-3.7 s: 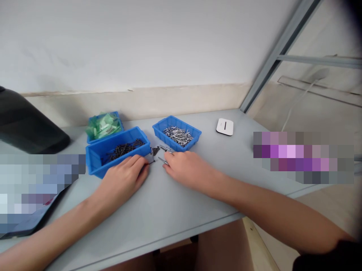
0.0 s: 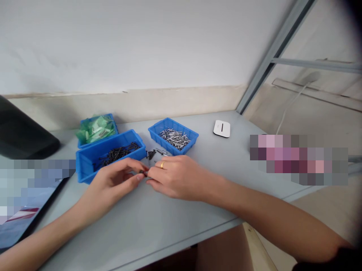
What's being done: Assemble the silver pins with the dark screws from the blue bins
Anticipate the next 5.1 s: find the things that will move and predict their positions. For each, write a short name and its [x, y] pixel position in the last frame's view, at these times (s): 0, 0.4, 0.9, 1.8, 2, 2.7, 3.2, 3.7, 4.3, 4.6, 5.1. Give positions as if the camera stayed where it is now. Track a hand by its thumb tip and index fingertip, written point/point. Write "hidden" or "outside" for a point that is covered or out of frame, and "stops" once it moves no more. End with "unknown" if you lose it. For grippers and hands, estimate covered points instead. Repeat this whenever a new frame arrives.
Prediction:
silver pin: [157, 164] [157, 164] [157, 164] [157, 164] [157, 164] [157, 164] [157, 164] [157, 164] [157, 164] [152, 167] [151, 176]
left hand: [143, 174]/[145, 175] [145, 178]/[145, 185] [146, 177]/[145, 185] [141, 176]/[143, 185] [141, 176]/[144, 182] [143, 176]/[143, 179] [123, 163]/[122, 162] [144, 174]/[148, 170] [140, 171]/[142, 171] [143, 176]/[144, 176] [143, 177]/[147, 175]
right hand: [148, 180]/[156, 178] [157, 176]/[143, 177] [156, 171]/[150, 176] [149, 176]/[152, 176] [150, 176]/[153, 176] [150, 175]/[158, 175] [151, 177]/[152, 176] [159, 182]/[161, 181] [156, 180]/[157, 176] [153, 172]/[155, 169] [158, 171]/[162, 175]

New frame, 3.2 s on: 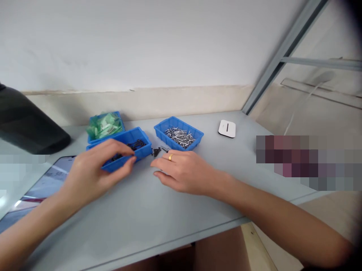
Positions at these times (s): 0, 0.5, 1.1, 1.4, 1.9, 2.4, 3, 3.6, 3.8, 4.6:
silver pin: hidden [161, 160] [161, 160] [158, 164] [157, 173] [157, 176] [158, 172] [148, 169] [149, 168] [147, 158]
left hand: [132, 158]/[130, 157] [150, 171]/[154, 167] [147, 167]/[148, 168] [150, 172]/[150, 172] [150, 173]/[153, 172] [155, 181]/[156, 177] [155, 175]/[156, 176] [155, 172]/[155, 172] [154, 170]/[155, 170] [146, 166]/[145, 168]
right hand: [157, 173]/[158, 172] [164, 178]/[166, 178] [162, 177]/[163, 173] [160, 169]/[160, 166] [164, 168]/[167, 172] [168, 171]/[169, 174] [162, 174]/[166, 174] [161, 170]/[165, 173] [159, 172]/[165, 174] [161, 213]/[152, 202]

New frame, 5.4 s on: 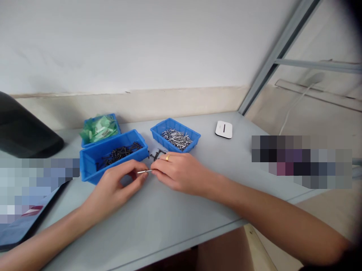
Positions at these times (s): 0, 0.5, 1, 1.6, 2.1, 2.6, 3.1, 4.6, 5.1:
left hand: [146, 174]/[147, 174] [145, 173]/[146, 173] [147, 175]/[149, 177] [146, 174]/[148, 176] [145, 176]/[144, 181] [146, 172]/[146, 173] stops

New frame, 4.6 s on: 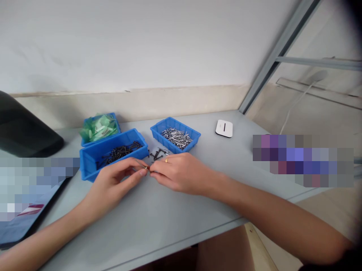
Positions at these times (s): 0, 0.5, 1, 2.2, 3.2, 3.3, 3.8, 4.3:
right hand: [152, 176]/[155, 175] [152, 171]/[152, 167] [154, 167]/[157, 169] [152, 169]/[152, 164] [153, 172]/[157, 173] stops

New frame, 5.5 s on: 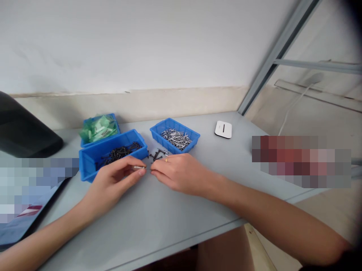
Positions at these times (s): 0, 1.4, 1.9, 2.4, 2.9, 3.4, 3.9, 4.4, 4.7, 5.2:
silver pin: [139, 167] [148, 168] [148, 165] [149, 168] [149, 168] [147, 164] [144, 172] [149, 169] [151, 184] [110, 140]
left hand: [144, 170]/[144, 170] [142, 168]/[141, 171] [143, 169]/[142, 174] [145, 175]/[146, 179] [146, 174]/[146, 179] [143, 168]/[141, 173] [141, 171]/[141, 173] [147, 174]/[146, 177] [150, 183]/[151, 190] [112, 146]/[110, 145]
right hand: [155, 172]/[156, 173] [159, 169]/[163, 173] [158, 163]/[159, 166] [156, 165]/[156, 167] [156, 165]/[156, 168] [157, 164]/[158, 166] [152, 178]/[156, 179] [155, 166]/[156, 169] [150, 181]/[150, 181] [155, 174]/[154, 171]

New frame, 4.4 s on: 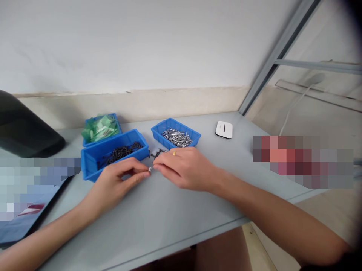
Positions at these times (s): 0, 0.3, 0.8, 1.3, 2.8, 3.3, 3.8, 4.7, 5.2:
silver pin: [151, 169] [153, 183] [113, 140] [144, 169] [157, 174] [157, 174] [153, 174] [151, 178] [143, 172]
left hand: [148, 173]/[147, 176] [152, 182]/[153, 189] [114, 145]/[112, 145] [141, 175]/[141, 172] [151, 177]/[153, 176] [151, 180]/[153, 180] [150, 178]/[151, 179] [152, 179]/[152, 182] [145, 173]/[146, 172]
right hand: [157, 166]/[157, 168] [152, 180]/[152, 180] [157, 174]/[156, 170] [153, 170]/[152, 167] [164, 174]/[165, 176] [161, 172]/[165, 175] [157, 175]/[163, 176] [156, 177]/[160, 179] [156, 171]/[159, 174]

